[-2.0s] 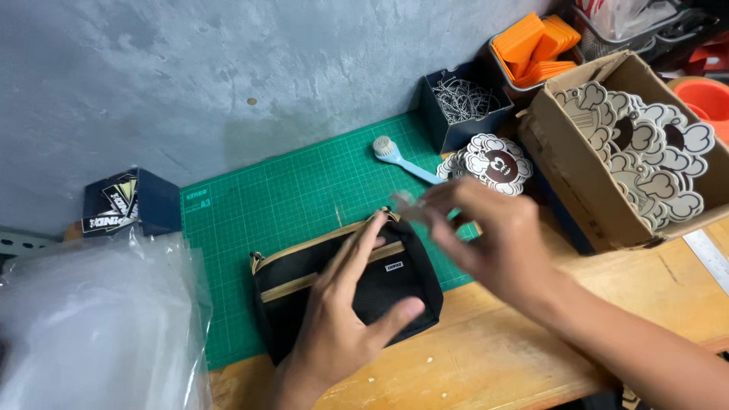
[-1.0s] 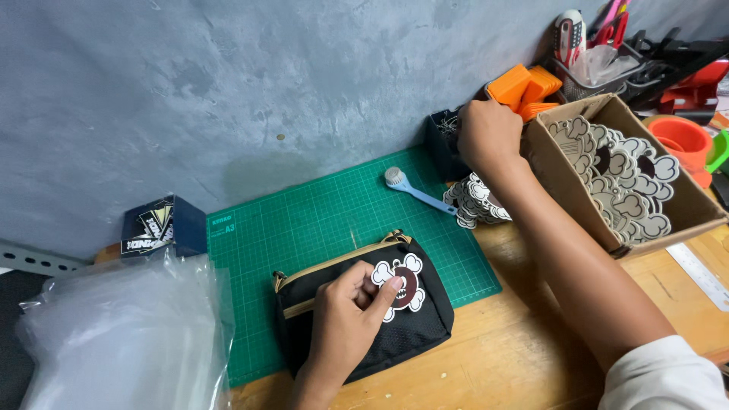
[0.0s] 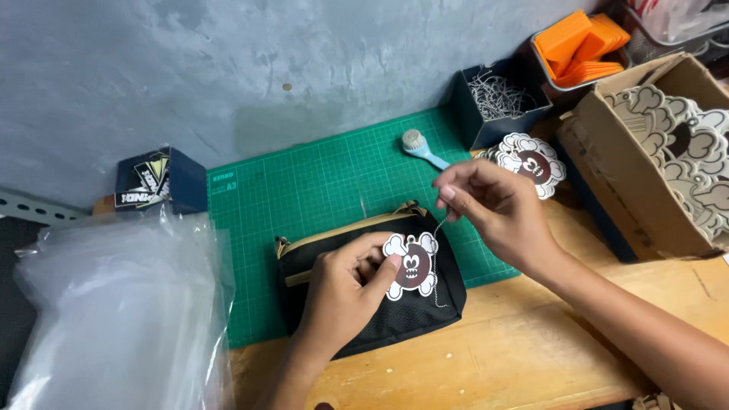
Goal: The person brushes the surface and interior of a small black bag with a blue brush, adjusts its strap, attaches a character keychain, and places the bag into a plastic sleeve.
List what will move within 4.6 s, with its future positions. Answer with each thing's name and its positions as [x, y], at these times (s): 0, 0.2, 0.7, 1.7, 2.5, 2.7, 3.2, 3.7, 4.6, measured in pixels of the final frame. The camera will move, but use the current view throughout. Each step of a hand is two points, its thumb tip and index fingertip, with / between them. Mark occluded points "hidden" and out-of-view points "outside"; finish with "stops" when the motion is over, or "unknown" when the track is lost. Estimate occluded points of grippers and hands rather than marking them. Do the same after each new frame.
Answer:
small metal ball chain: [436, 256] [439, 247] [449, 250] [461, 253] [463, 253] [463, 252] [458, 245] [463, 247] [468, 241]
left hand: [396, 258]/[398, 246] [394, 259]/[395, 241] [413, 220]/[411, 194] [419, 208]/[422, 188] [419, 211]/[425, 192] [418, 210]/[425, 192] [415, 213]/[426, 190] [416, 212]/[417, 173] [416, 212]/[427, 171]
right hand: [442, 191]/[439, 189] [443, 195]/[434, 197] [424, 197]/[421, 193] [432, 196]/[428, 192] [429, 199]/[430, 176] [427, 200]/[427, 174] [427, 200]/[427, 171] [426, 200]/[426, 169] [425, 199]/[422, 161]

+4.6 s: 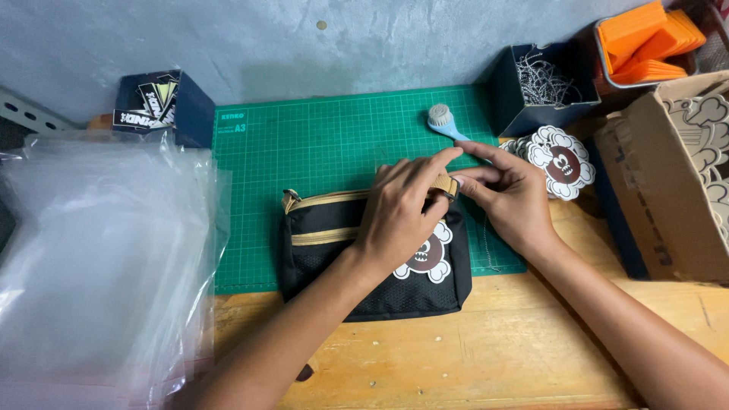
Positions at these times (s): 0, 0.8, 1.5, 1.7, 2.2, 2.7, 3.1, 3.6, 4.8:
skull and crossbones character tag: [424, 251] [424, 251] [424, 251] [424, 251] [424, 251] [424, 253] [432, 230] [433, 229] [435, 225]
small metal ball chain: [484, 231] [476, 221] [445, 198] [442, 201] [446, 204] [447, 206] [438, 200] [438, 204] [464, 183]
left hand: [439, 191]/[461, 148] [427, 191]/[453, 153] [438, 196]/[439, 163] [435, 196]/[437, 164] [423, 176]/[428, 158] [426, 259]/[425, 225] [439, 223]/[433, 196] [435, 213]/[432, 199] [431, 205]/[428, 205]
right hand: [449, 180]/[453, 138] [453, 182]/[453, 156] [441, 201]/[455, 181] [436, 199]/[440, 195] [446, 198]/[448, 200] [437, 207]/[443, 206] [440, 199]/[436, 193] [438, 200]/[435, 200] [481, 180]/[465, 170]

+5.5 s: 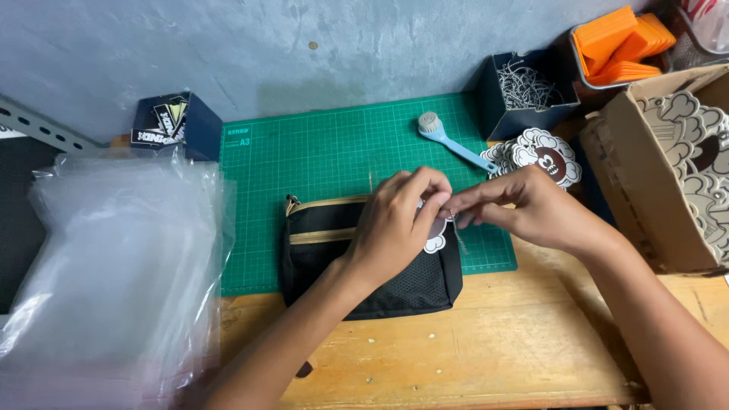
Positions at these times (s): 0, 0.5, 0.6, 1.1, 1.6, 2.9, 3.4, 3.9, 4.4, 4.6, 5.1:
small metal ball chain: [453, 220] [442, 198] [440, 194] [438, 194] [439, 190] [440, 180] [447, 179] [445, 188] [450, 194] [451, 196] [440, 197]
left hand: [449, 195]/[444, 195] [435, 174]/[437, 173] [436, 175]/[437, 173] [432, 174]/[432, 175] [430, 172]/[430, 171] [439, 180]/[432, 158] [435, 183]/[425, 139] [439, 193]/[430, 137] [447, 193]/[443, 189] [451, 196]/[442, 186] [437, 198]/[431, 200]
right hand: [473, 211]/[447, 209] [451, 203]/[448, 193] [445, 199]/[446, 194] [448, 198]/[447, 193] [449, 193]/[448, 187] [441, 199]/[447, 203] [461, 183]/[458, 175] [450, 190]/[448, 181] [454, 180]/[454, 177] [451, 182]/[449, 182] [443, 191]/[442, 190]

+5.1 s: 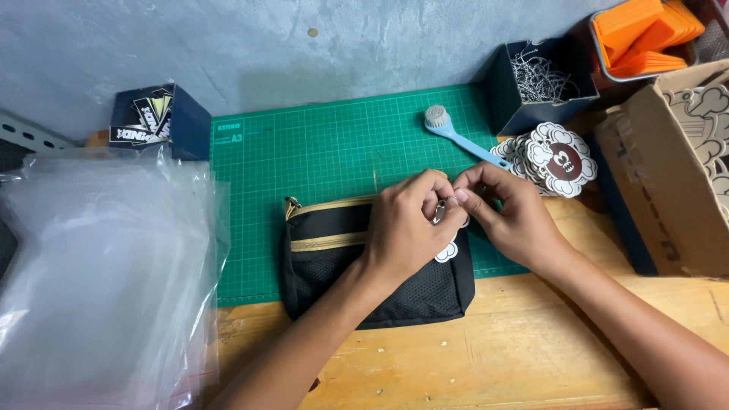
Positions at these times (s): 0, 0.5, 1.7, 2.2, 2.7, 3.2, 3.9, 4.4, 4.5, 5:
skull and crossbones character tag: [449, 239] [438, 227] stops
left hand: [453, 200]/[446, 202] [447, 191]/[449, 189] [443, 190]/[451, 189] [442, 193]/[451, 186] [444, 194]/[450, 185] [440, 182]/[450, 185] [449, 198]/[451, 189] [445, 193]/[448, 187] [444, 193]/[448, 187] [444, 191]/[443, 183]

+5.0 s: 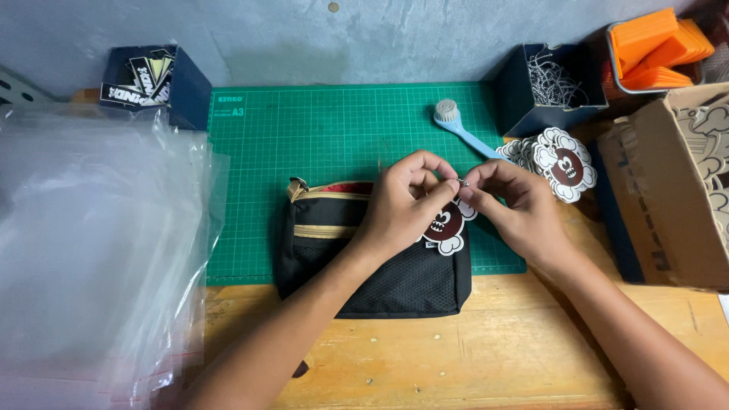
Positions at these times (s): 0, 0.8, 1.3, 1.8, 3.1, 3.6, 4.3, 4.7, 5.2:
left hand: [454, 185]/[454, 178] [466, 191]/[459, 193] [470, 197]/[459, 203] [468, 197]/[459, 206] [466, 197]/[464, 203] [456, 151]/[465, 157] [181, 348]/[194, 349] outside outside
right hand: [459, 192]/[461, 189] [470, 185]/[470, 180] [479, 180]/[476, 185] [475, 180]/[471, 179] [484, 185]/[482, 182] [440, 225]/[450, 168] [421, 210]/[424, 204] [70, 372]/[68, 365] outside/[61, 375]

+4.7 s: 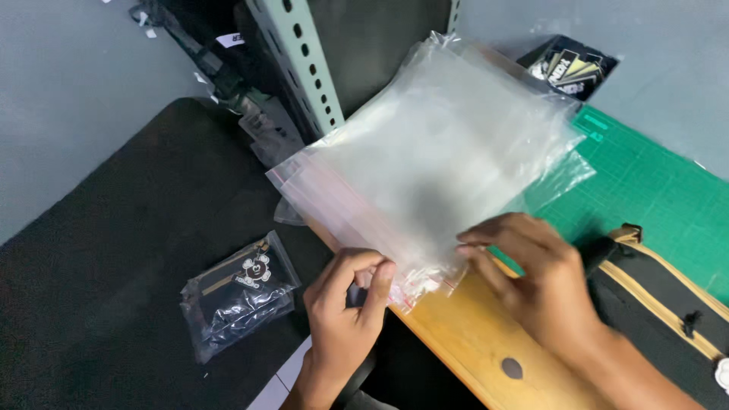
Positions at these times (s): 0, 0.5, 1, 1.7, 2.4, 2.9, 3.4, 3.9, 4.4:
black zip bag with tan trim: [661, 336] [661, 336] [661, 336] [661, 336] [661, 336] [661, 336] [668, 371] outside outside
skull and crossbones character tag: [722, 374] [722, 374] [722, 374] [722, 374] [722, 374] [722, 374] outside outside outside
clear plastic sleeve: [421, 177] [423, 174] [436, 181] [581, 184] [619, 211] [627, 194] [624, 199] [632, 202] [644, 187]
left hand: [386, 266]/[387, 269] [366, 234]/[373, 226] [396, 231]/[400, 226] [637, 287]/[644, 299] [696, 258]/[712, 251] [686, 272]/[701, 249] [630, 248]/[682, 240] [645, 274]/[696, 250] [624, 283]/outside
right hand: [466, 250]/[462, 244] [393, 260]/[408, 236] [479, 243]/[478, 232] outside [710, 317]/outside outside [710, 392]/outside outside outside

